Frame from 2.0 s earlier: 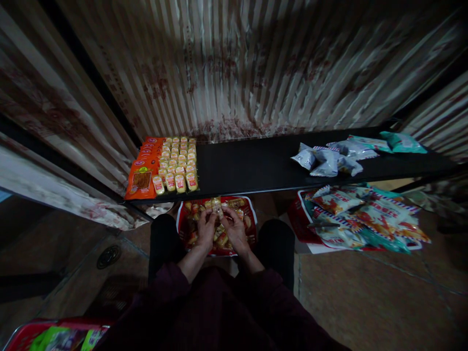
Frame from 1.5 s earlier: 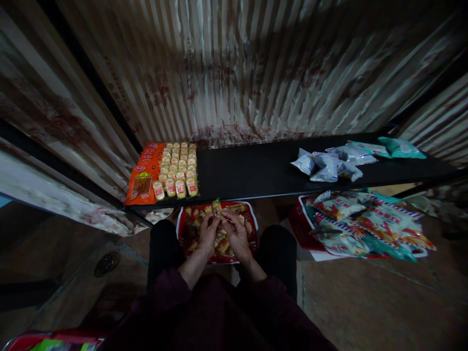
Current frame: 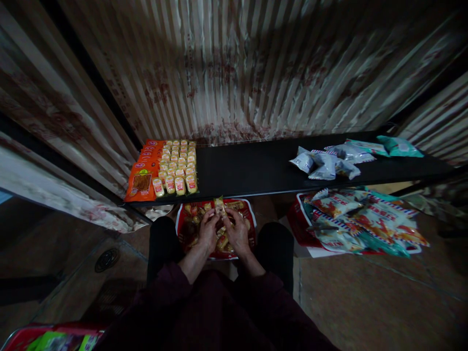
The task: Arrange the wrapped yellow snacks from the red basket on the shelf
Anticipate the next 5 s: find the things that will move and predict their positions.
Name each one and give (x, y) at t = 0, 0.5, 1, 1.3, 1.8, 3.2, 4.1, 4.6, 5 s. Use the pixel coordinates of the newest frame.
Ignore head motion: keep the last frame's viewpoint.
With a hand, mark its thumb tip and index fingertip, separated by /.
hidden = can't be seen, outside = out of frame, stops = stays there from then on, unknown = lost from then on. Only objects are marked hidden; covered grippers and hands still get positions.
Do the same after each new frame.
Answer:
wrapped yellow snack with red label: (219, 206) (224, 208) (223, 207) (222, 208) (218, 207) (207, 201) (209, 200) (209, 198) (211, 190)
left hand: (219, 216)/(216, 211) (220, 219)/(219, 212) (219, 219)/(221, 211) (218, 220)/(220, 211) (215, 220)/(215, 208) (205, 213)/(204, 202) (206, 213)/(207, 201) (206, 212)/(207, 199) (207, 205)/(208, 192)
right hand: (226, 217)/(224, 211) (230, 217)/(227, 211) (228, 214)/(225, 210) (223, 216)/(223, 211) (222, 215)/(221, 209) (209, 208)/(209, 202) (211, 207)/(212, 202) (212, 205)/(212, 199) (213, 198)/(214, 192)

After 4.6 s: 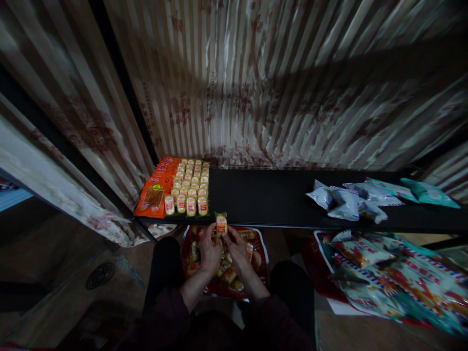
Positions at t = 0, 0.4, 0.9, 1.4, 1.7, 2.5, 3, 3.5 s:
wrapped yellow snack with red label: (221, 224) (224, 215) (225, 205) (224, 193) (224, 187) (222, 171) (219, 168) (217, 164)
left hand: (216, 239)/(219, 225) (218, 231)/(220, 217) (218, 222)/(220, 209) (222, 206)/(222, 197) (222, 197)/(222, 191) (222, 176)/(222, 174) (221, 172)/(221, 170) (219, 169)/(221, 167)
right hand: (224, 233)/(224, 225) (226, 225)/(226, 218) (227, 214)/(226, 209) (226, 201)/(226, 198) (225, 194)/(225, 191) (223, 178)/(222, 176) (222, 174)/(220, 172) (219, 170)/(219, 169)

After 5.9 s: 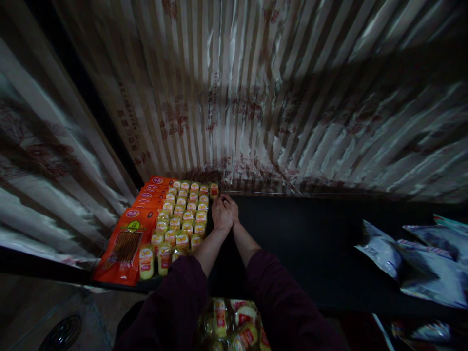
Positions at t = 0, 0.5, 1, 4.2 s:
right hand: (222, 202)/(217, 198) (223, 217)/(218, 212) (223, 231)/(217, 227) outside/(223, 334)

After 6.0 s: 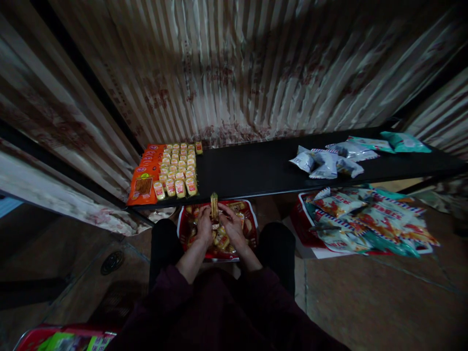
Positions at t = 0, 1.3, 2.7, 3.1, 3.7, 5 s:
wrapped yellow snack with red label: (214, 205) (217, 204) (218, 205) (220, 205) (222, 203) (222, 199)
right hand: (221, 213)/(217, 205) (225, 213)/(220, 206) (226, 213)/(223, 207) (231, 213)/(224, 208) (229, 209)/(223, 209) (226, 207)/(224, 200)

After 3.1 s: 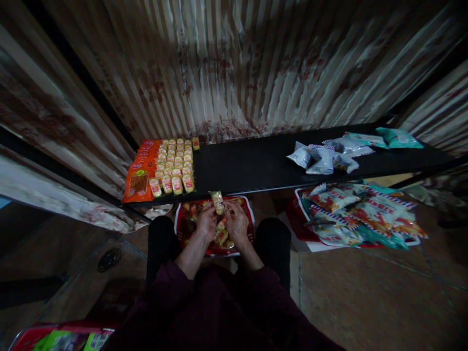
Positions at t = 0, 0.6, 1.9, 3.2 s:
wrapped yellow snack with red label: (217, 202) (219, 200) (219, 195) (213, 183)
left hand: (218, 208)/(215, 204) (218, 208)/(216, 201) (215, 207)/(215, 197) (209, 195)/(209, 188)
right hand: (228, 209)/(222, 205) (226, 205)/(220, 206) (223, 203)/(221, 196) (216, 190)/(216, 185)

